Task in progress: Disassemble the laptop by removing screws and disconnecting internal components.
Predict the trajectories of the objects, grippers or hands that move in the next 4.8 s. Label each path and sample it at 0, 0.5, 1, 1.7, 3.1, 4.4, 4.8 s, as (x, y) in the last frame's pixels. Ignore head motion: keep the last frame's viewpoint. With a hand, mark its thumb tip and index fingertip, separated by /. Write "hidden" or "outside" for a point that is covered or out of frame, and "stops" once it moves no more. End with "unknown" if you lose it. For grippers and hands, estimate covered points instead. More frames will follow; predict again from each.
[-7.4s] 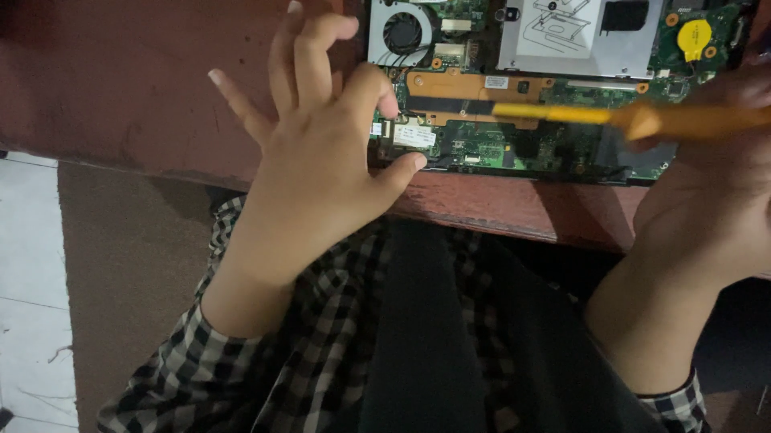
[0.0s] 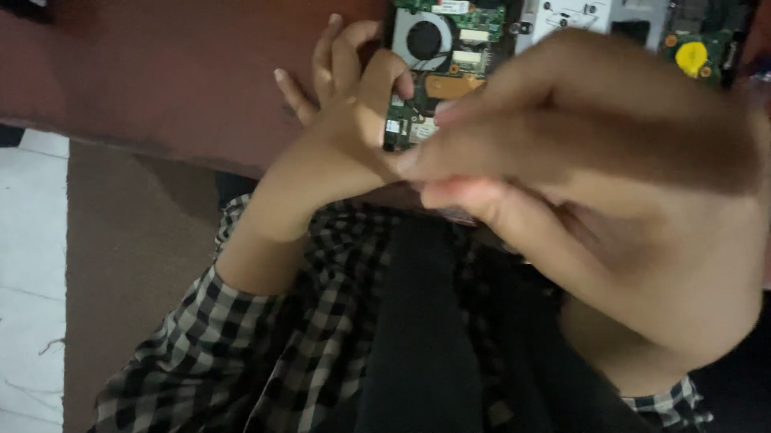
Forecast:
yellow-orange screwdriver with red cap: hidden hidden hidden (755, 76) (734, 45) hidden hidden
left hand: (419, 160)/(402, 107) (427, 160)/(399, 102) (418, 161)/(395, 110) (426, 159)/(392, 105) (437, 156)/(403, 104) (424, 157)/(396, 109) (427, 161)/(395, 110)

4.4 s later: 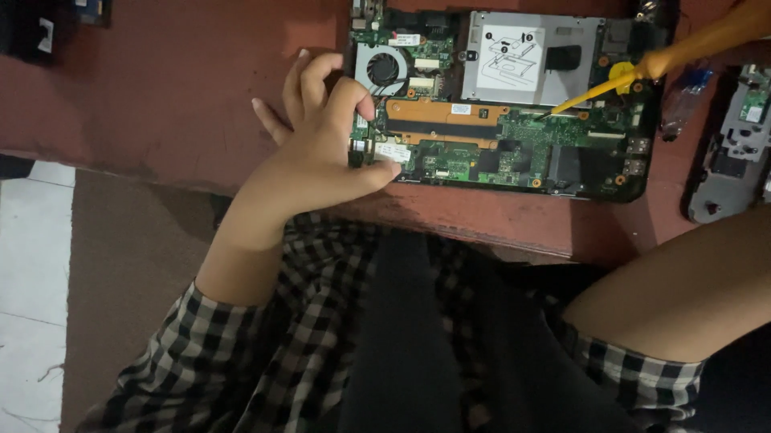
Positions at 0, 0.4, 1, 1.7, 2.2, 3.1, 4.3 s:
yellow-orange screwdriver with red cap: hidden hidden hidden (698, 160) (707, 147) stops
gray laptop palmrest cover: (735, 147) (735, 147) (735, 147) (735, 147) (735, 147) (735, 147) outside
left hand: (388, 172)/(360, 130) (392, 176)/(359, 132) (434, 204)/(395, 93) (378, 26)/outside outside/(383, 23) outside (349, 4)/outside

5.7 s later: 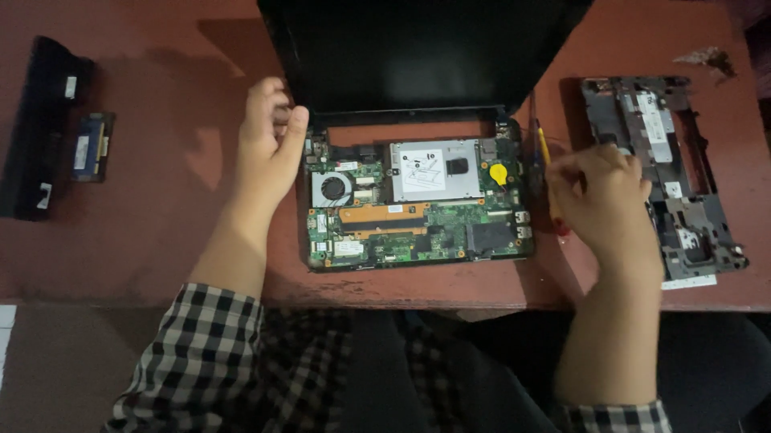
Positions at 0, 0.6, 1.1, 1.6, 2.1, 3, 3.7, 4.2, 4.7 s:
left hand: (300, 113)/(284, 85) (297, 110)/(282, 84) (288, 101)/(267, 72) (289, 100)/(269, 71) (281, 99)/(262, 75) (290, 105)/(273, 81) (287, 100)/(268, 75) (479, 144)/(505, 135) (494, 129)/(508, 147)
right hand: (556, 180)/(546, 175) (529, 146)/(528, 142) (524, 154)/(525, 155) (543, 148)/(534, 135) (524, 149)/(514, 148) (514, 141)/(513, 157) (529, 142)/(529, 144) (529, 176)/(528, 180) (518, 204)/(526, 214)

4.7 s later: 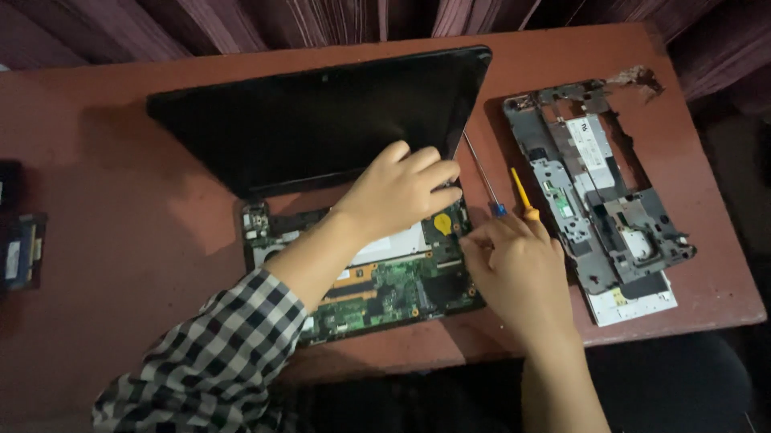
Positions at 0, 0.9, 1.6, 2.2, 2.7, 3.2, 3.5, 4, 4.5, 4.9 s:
left hand: (429, 175)/(446, 191) (451, 190)/(452, 201) (450, 192)/(452, 200) (439, 177)/(445, 199) (436, 180)/(450, 198) (438, 187)/(449, 201) (435, 188)/(449, 205) (432, 190)/(450, 202) (440, 199)/(445, 208) (439, 200)/(439, 212)
right hand: (467, 245)/(476, 254) (451, 223)/(467, 217) (451, 220)/(475, 219) (469, 223)/(472, 214) (476, 232)/(473, 229) (475, 234)/(469, 226) (478, 233)/(473, 225) (475, 235)/(469, 227) (480, 232)/(465, 221) (477, 243)/(463, 231)

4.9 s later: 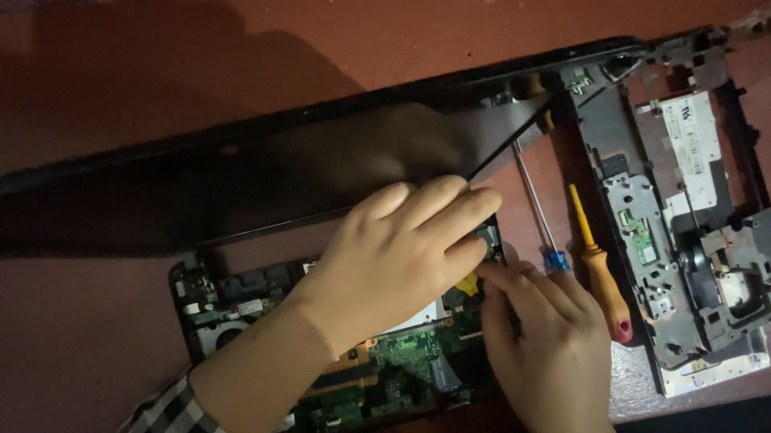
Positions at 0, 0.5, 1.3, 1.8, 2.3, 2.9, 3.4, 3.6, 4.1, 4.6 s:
left hand: (449, 228)/(449, 248) (437, 234)/(434, 274) (440, 227)/(437, 267) (447, 225)/(444, 258) (447, 223)/(445, 257) (446, 214)/(449, 254) (453, 215)/(453, 251) (457, 220)/(461, 246) (442, 215)/(457, 248) (444, 214)/(453, 253)
right hand: (498, 281)/(480, 265) (494, 288)/(479, 270) (500, 301)/(480, 265) (501, 298)/(477, 258) (503, 296)/(480, 256) (506, 302)/(479, 258) (504, 302)/(480, 259) (502, 304)/(482, 260) (501, 303)/(483, 258) (510, 303)/(487, 259)

